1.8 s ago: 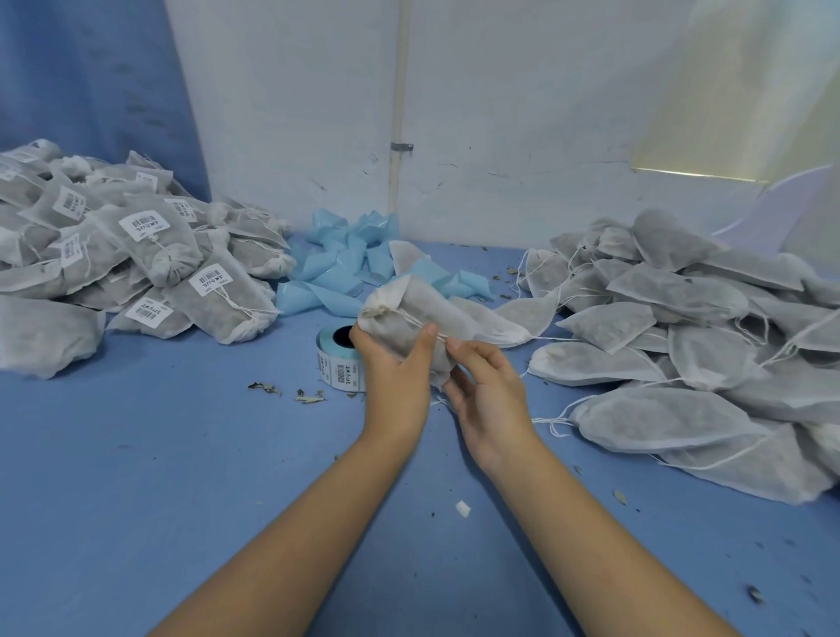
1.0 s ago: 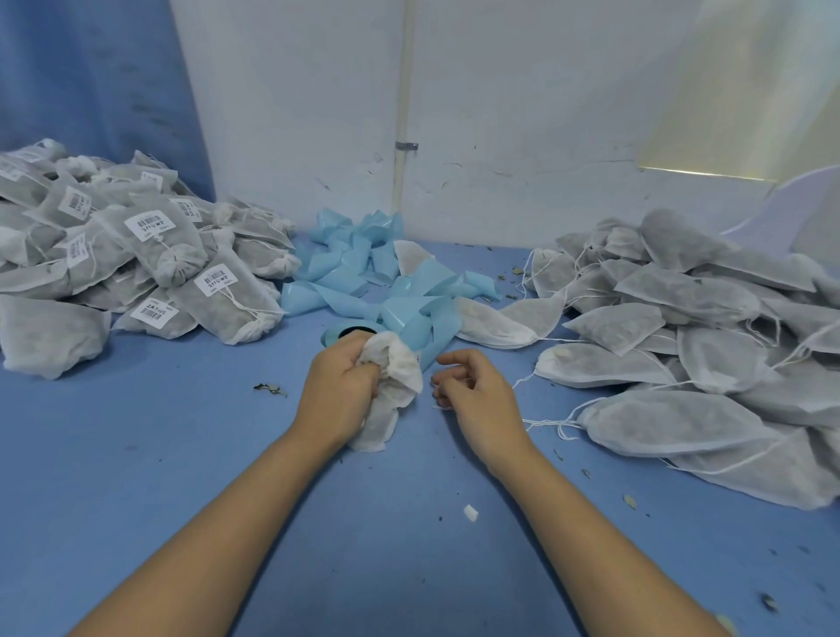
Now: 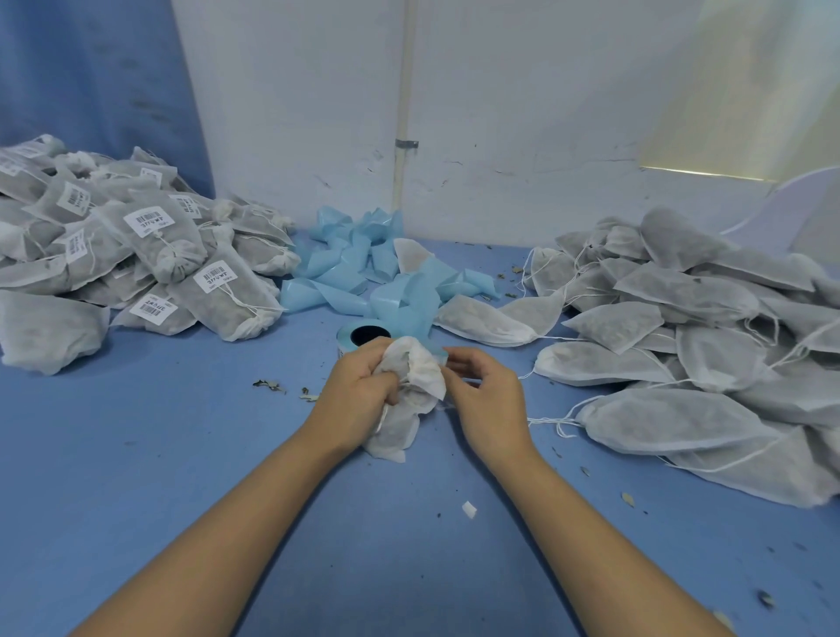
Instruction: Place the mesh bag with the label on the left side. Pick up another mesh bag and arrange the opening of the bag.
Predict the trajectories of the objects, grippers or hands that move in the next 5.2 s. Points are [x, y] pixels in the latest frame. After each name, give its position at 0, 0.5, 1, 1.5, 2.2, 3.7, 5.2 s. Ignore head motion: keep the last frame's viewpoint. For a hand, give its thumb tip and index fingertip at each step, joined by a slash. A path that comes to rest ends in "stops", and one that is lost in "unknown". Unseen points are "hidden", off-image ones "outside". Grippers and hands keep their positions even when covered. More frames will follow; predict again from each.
white mesh drawstring bag: [406, 395] [405, 396] [404, 394] [405, 374] [408, 383] [396, 326] [428, 310]
white barcode sticker: hidden hidden [447, 360] [465, 331] [444, 322] [422, 357] [432, 328]
left hand: [394, 395]/[411, 382] [394, 398]/[411, 374] [393, 397]/[406, 374] [397, 371]/[407, 351] [401, 383]/[410, 366] [403, 327]/[396, 303] [412, 320]/[413, 335]
right hand: [433, 366]/[436, 353] [439, 363]/[431, 354] [457, 352]/[450, 347] [476, 349]/[475, 331] [457, 348]/[450, 333] [435, 358]/[439, 354] [459, 337]/[452, 332]

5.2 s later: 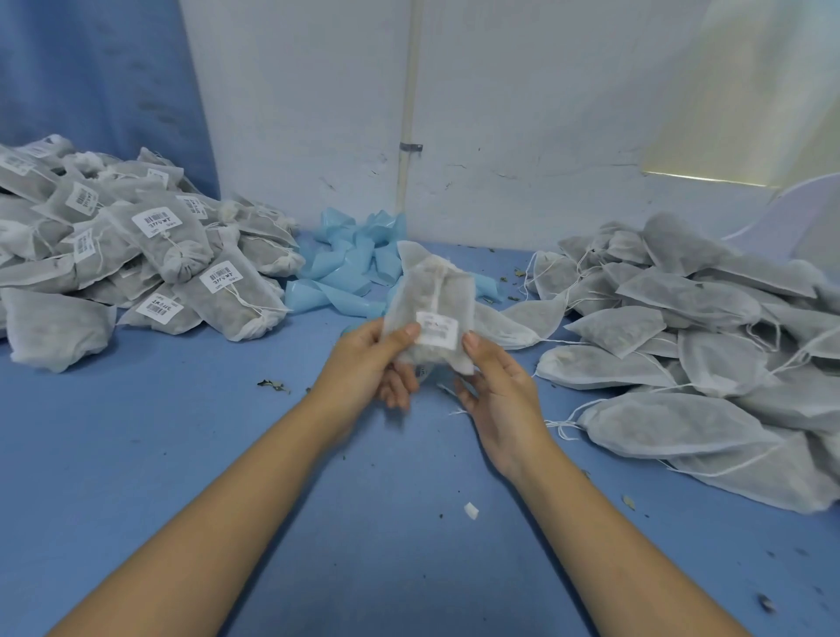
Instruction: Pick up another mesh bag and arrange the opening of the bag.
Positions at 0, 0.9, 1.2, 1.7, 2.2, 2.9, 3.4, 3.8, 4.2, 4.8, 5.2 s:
white mesh drawstring bag: [432, 313] [197, 195] stops
white mesh drawstring bag: [602, 368] [605, 366] [581, 356] [483, 329] [475, 337] [492, 335] [495, 331] [490, 338] [488, 329] [483, 331] [487, 325]
left hand: [416, 321]/[417, 336] [439, 355]/[462, 350] [426, 361]/[450, 355] [422, 323]/[437, 329] [443, 362]/[455, 360] [471, 382]/[486, 358] [461, 368]/[468, 378] [467, 363]/[464, 367] [467, 361]/[485, 371] [463, 346]/[490, 339] [477, 340]/[493, 322]
right hand: [462, 339]/[455, 335] [534, 376]/[582, 356] [529, 385]/[551, 361] [486, 380]/[472, 339] [472, 365]/[469, 353] [483, 365]/[483, 368] [500, 351]/[492, 352] [492, 362]/[487, 371] [485, 386]/[471, 333] [490, 389]/[482, 329] [497, 381]/[495, 315]

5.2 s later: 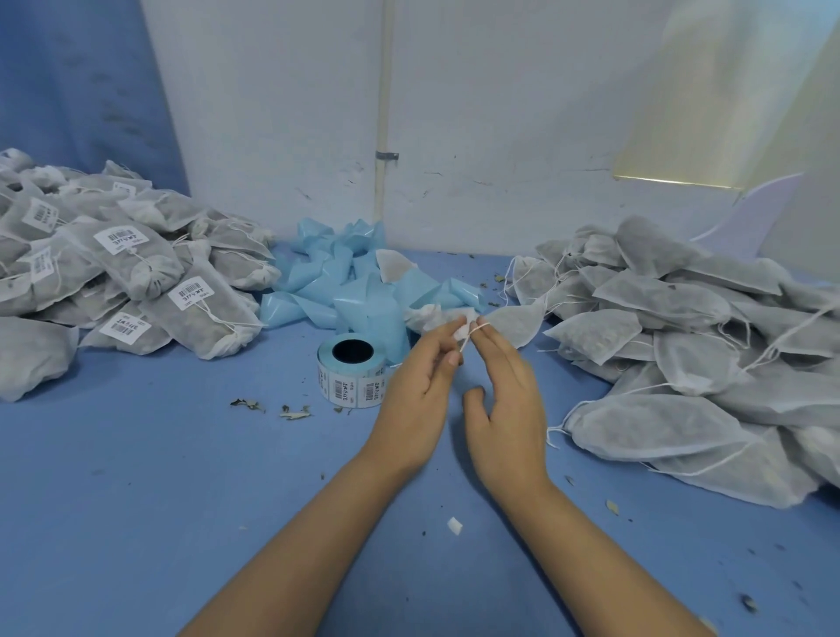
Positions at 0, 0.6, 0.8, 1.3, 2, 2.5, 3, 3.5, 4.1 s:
white mesh drawstring bag: [462, 336] [471, 366] [468, 365] [465, 363] [462, 362] [462, 364] [459, 362] [430, 347] [431, 353]
left hand: [456, 350]/[471, 330] [453, 364]/[461, 378] [442, 358]/[451, 366] [445, 365]/[457, 375] [453, 370]/[466, 374] [444, 372]/[453, 377] [432, 401]/[453, 375] [414, 351]/[421, 348] [387, 345]/[396, 304]
right hand: [477, 390]/[473, 324] [475, 366]/[473, 349] [464, 365]/[466, 355] [450, 378]/[442, 377] [463, 377]/[458, 382] [484, 364]/[481, 365] [485, 358]/[482, 361] [482, 373]/[487, 373] [456, 365]/[464, 369]

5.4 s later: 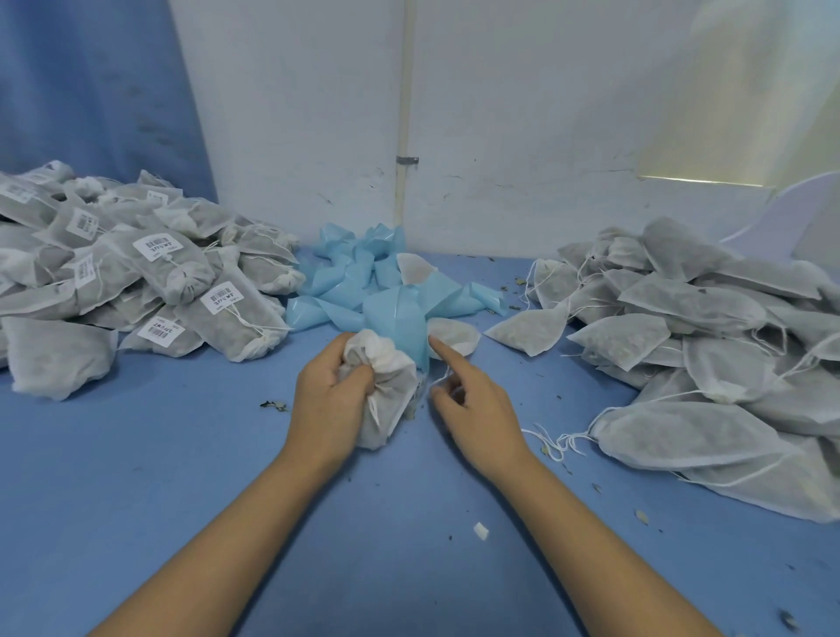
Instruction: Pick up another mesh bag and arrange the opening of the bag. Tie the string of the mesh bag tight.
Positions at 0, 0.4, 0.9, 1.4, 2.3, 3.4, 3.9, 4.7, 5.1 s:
white mesh drawstring bag: [381, 386] [372, 399] [384, 391] [417, 402] [422, 412] [421, 409] [416, 400] [417, 406] [394, 351]
roll of barcode labels: [377, 373] [377, 373] [351, 360] stops
white barcode sticker: hidden hidden hidden hidden [446, 371] [477, 352] [471, 352] [451, 364] [474, 341]
light blue label backing strip: [400, 313] [401, 318] [404, 329] [404, 330] [399, 319] [421, 309] [382, 306] stops
left hand: [368, 379]/[381, 366] [359, 391]/[381, 364] [369, 377]/[379, 363] [411, 392]/[418, 377] [415, 411]/[443, 381] [418, 400]/[438, 373] [410, 399]/[427, 361] [405, 405]/[409, 399] [394, 341]/[387, 315]
right hand: [435, 387]/[426, 334] [440, 378]/[441, 383] [481, 366]/[481, 377] [472, 375]/[464, 342] [456, 363]/[450, 357] [494, 354]/[484, 352] [476, 362]/[488, 339] [456, 366]/[461, 362] [478, 351]/[478, 349]

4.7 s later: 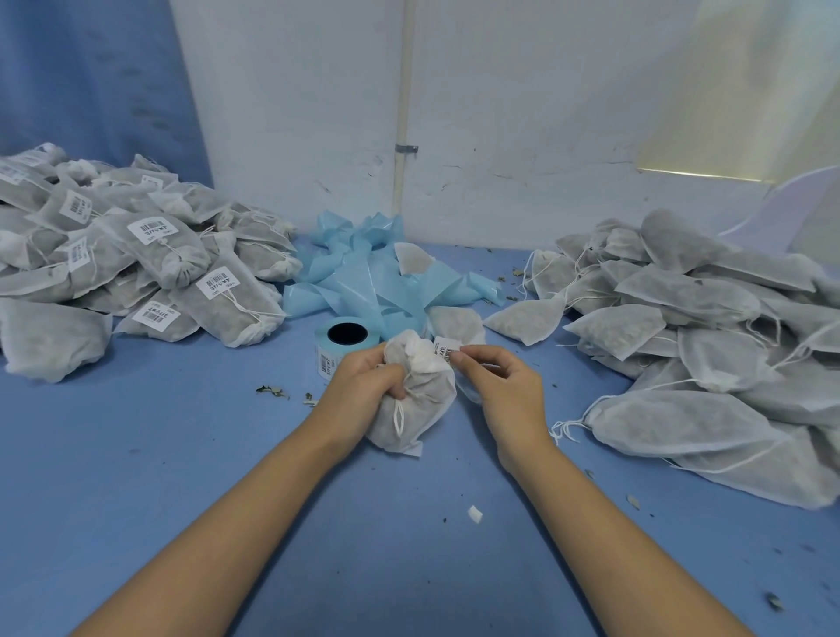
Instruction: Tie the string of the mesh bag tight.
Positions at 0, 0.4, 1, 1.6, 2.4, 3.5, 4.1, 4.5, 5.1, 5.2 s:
white mesh drawstring bag: [413, 391] [391, 338] [389, 329] [436, 320] [102, 217] [68, 276] stops
white barcode sticker: [448, 351] [471, 328] [416, 356] [442, 354] [65, 199] hidden hidden hidden hidden hidden
left hand: [401, 391]/[405, 385] [391, 327]/[384, 301] [393, 316]/[387, 296] [446, 344]/[431, 336] [364, 280]/[366, 264] [445, 364]/[460, 369] [447, 382]/[466, 360] [454, 389]/[479, 370] [445, 358]/[440, 363] [452, 362]/[450, 363]
right hand: [453, 353]/[457, 349] [474, 338]/[474, 336] [416, 354]/[416, 368] [441, 346]/[434, 336] [453, 351]/[456, 341] [465, 347]/[450, 367] [457, 363]/[446, 365] [472, 355]/[465, 352] [479, 361]/[480, 376] [478, 360]/[475, 372]

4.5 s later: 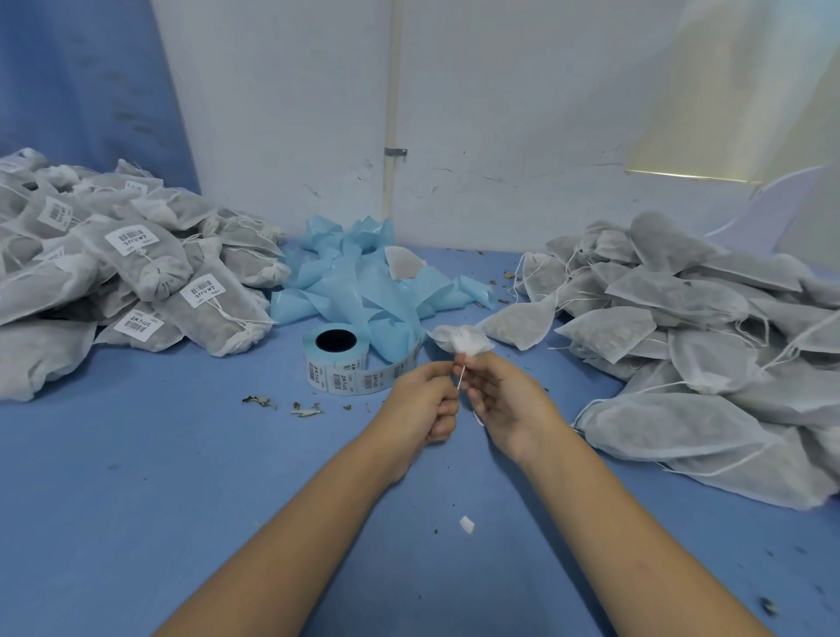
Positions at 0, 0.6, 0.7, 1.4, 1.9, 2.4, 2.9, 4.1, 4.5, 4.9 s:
white mesh drawstring bag: [459, 340] [456, 344] [457, 344] [458, 358] [465, 365] [466, 360] [469, 358] [467, 360] [448, 340] [422, 340]
left hand: [445, 396]/[470, 376] [435, 364]/[430, 369] [442, 368]/[441, 369] [449, 372]/[459, 382] [431, 359]/[440, 371] [439, 359]/[442, 367] [441, 362]/[449, 367] [444, 395]/[456, 361] [428, 325]/[426, 328] [377, 307]/[384, 298]
right hand: [462, 361]/[456, 357] [470, 367]/[471, 382] [469, 365]/[466, 377] [477, 362]/[464, 346] [460, 363]/[460, 360] [443, 382]/[446, 385] [456, 371]/[451, 375] [508, 340]/[500, 351] [495, 353]/[507, 354] [446, 361]/[458, 362]

